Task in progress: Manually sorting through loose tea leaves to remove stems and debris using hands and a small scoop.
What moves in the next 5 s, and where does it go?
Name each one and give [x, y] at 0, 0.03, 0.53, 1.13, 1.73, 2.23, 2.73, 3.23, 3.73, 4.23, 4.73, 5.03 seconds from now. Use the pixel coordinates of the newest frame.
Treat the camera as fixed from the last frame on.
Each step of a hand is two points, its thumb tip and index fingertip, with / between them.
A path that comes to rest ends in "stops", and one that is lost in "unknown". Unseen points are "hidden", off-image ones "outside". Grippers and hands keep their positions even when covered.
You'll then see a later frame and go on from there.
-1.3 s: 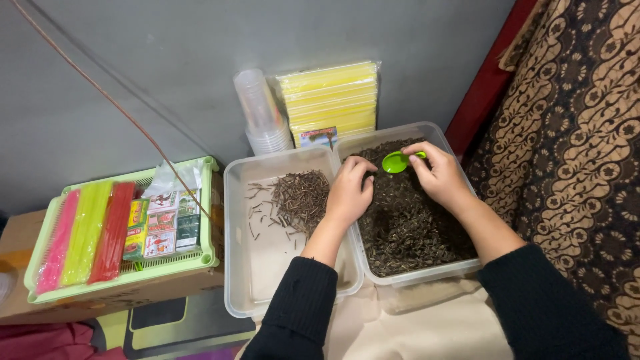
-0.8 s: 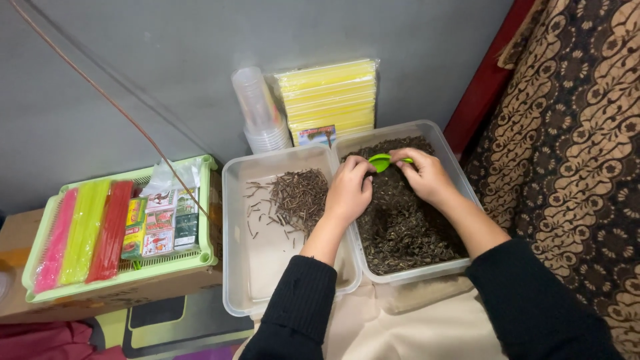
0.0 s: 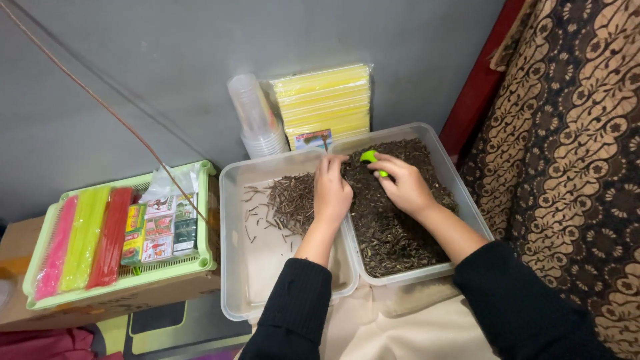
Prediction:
green plastic scoop: [371, 159] [370, 160] [363, 160] [424, 143] [398, 164] [395, 175] [388, 176] [388, 178] [389, 183] [383, 186] [384, 182] [393, 177]
left hand: [335, 178]/[347, 159] [335, 178]/[348, 159] [338, 178]/[349, 161] [350, 179]/[352, 173] [350, 178]/[352, 172] [357, 175]/[371, 167] [367, 200]/[376, 182] [376, 203]/[379, 188] [372, 200]/[374, 196] [371, 201]/[378, 177] [375, 196]/[378, 174] [372, 196]/[372, 189]
right hand: [376, 174]/[367, 167] [374, 176]/[365, 168] [381, 173]/[369, 166] [437, 141]/[427, 137] [410, 146]/[400, 153] [427, 142]/[416, 150] [416, 145]/[408, 151] [405, 154]/[398, 158] [403, 165]/[404, 159] [390, 198]/[389, 188] [398, 187]/[394, 186] [424, 174]/[414, 164]

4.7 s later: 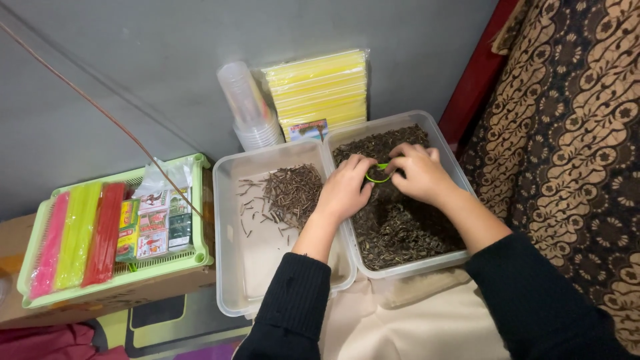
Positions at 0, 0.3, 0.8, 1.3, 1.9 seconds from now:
green plastic scoop: [381, 172] [390, 167] [388, 167] [390, 164] [396, 157]
left hand: [371, 186]/[375, 164] [369, 186]/[369, 179] [369, 191]/[366, 183] [370, 195]/[370, 182] [370, 187]/[377, 167]
right hand: [395, 176]/[391, 175] [422, 163]/[412, 153] [409, 151]/[406, 141] [406, 139]/[397, 145] [415, 130]/[406, 135]

